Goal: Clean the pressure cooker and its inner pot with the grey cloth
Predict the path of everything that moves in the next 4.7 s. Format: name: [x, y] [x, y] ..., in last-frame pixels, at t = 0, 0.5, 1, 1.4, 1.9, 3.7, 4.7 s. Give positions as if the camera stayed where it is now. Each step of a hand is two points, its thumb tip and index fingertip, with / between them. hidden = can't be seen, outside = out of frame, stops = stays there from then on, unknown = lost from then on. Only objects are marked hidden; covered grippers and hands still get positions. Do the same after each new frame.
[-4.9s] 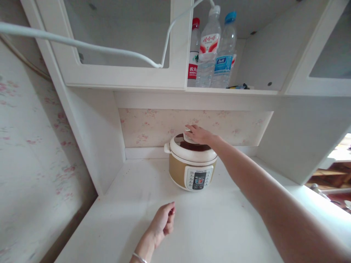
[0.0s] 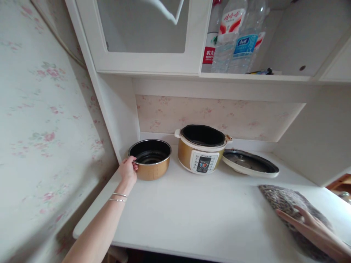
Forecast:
gold inner pot with black lining: [150, 159] [152, 158] [152, 157] [157, 155] [160, 154] [160, 160] [160, 159]
grey patterned cloth: hidden hidden [263, 212] [232, 203] [207, 217] [153, 155] [158, 152]
left hand: [135, 157]/[132, 159] [137, 160]/[135, 163] [137, 160]/[135, 164] [144, 159]/[142, 163] [149, 157]/[147, 161] [143, 155]/[142, 158] [143, 155]/[142, 158]

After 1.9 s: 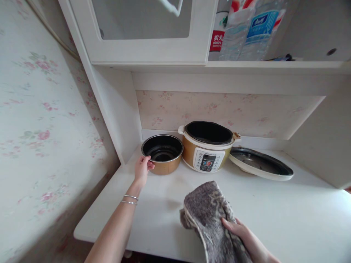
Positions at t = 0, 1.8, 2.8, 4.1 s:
grey patterned cloth: [214, 223] [157, 156] [162, 153] [167, 148]
right hand: [222, 218]/[211, 210] [152, 155]/[152, 154] [162, 145]/[161, 147] [158, 146]/[157, 146]

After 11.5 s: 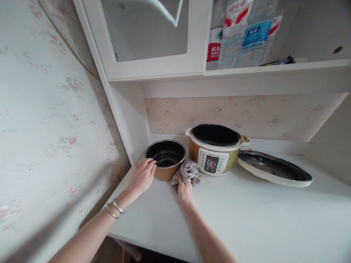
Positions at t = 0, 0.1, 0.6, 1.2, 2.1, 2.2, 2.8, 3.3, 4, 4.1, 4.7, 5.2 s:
gold inner pot with black lining: [165, 159] [166, 159] [166, 158] [167, 157] [166, 157] [167, 157] [169, 155] [168, 154] [166, 151] stops
grey patterned cloth: [187, 174] [187, 173] [186, 175] [185, 175] [185, 174] [185, 173] [187, 172] [185, 169] [183, 167] [182, 166] [168, 171] [182, 187]
left hand: [155, 166]/[158, 162] [152, 165]/[155, 161] [166, 167]/[170, 163] [162, 167]/[166, 163] [155, 157]/[158, 154] [151, 157]/[153, 154] [155, 156]/[158, 154] [161, 158]/[162, 160] [157, 156]/[160, 154] [155, 156]/[158, 153] [160, 164]/[162, 158] [181, 180]/[183, 173]
right hand: [181, 174]/[179, 172] [180, 175]/[178, 173] [179, 176]/[176, 174] [178, 176]/[176, 175] [177, 175]/[176, 173] [178, 174]/[177, 172] [182, 169]/[181, 167] [180, 171]/[179, 165] [177, 169]/[176, 162] [177, 168]/[176, 162] [165, 170]/[164, 159] [183, 176]/[176, 170]

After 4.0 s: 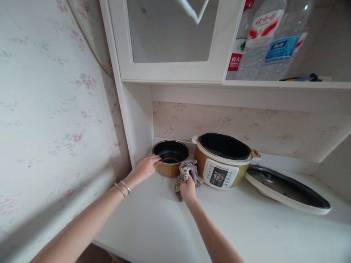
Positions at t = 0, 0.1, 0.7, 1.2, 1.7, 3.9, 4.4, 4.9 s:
grey patterned cloth: [188, 177] [188, 176] [173, 181] [190, 201] [201, 215] [229, 148] [236, 139] [220, 154]
left hand: [162, 162]/[164, 160] [159, 162]/[162, 159] [166, 172]/[167, 165] [190, 194]/[190, 185] [195, 195]/[199, 197] [234, 150]/[235, 148] [245, 140]/[250, 140] [211, 145]/[214, 145]
right hand: [182, 179]/[181, 171] [182, 178]/[181, 170] [170, 179]/[170, 167] [192, 189]/[184, 182] [225, 193]/[217, 191] [227, 210]/[222, 215] [226, 211]/[220, 216] [223, 215]/[219, 218]

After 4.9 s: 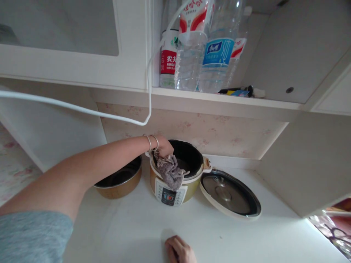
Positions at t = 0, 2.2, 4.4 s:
grey patterned cloth: [171, 170] [170, 165] outside
left hand: [162, 160]/[165, 160] [172, 163]/[175, 162] [185, 248]/[188, 251]
right hand: [168, 245]/[164, 248] [169, 247]/[164, 253] outside

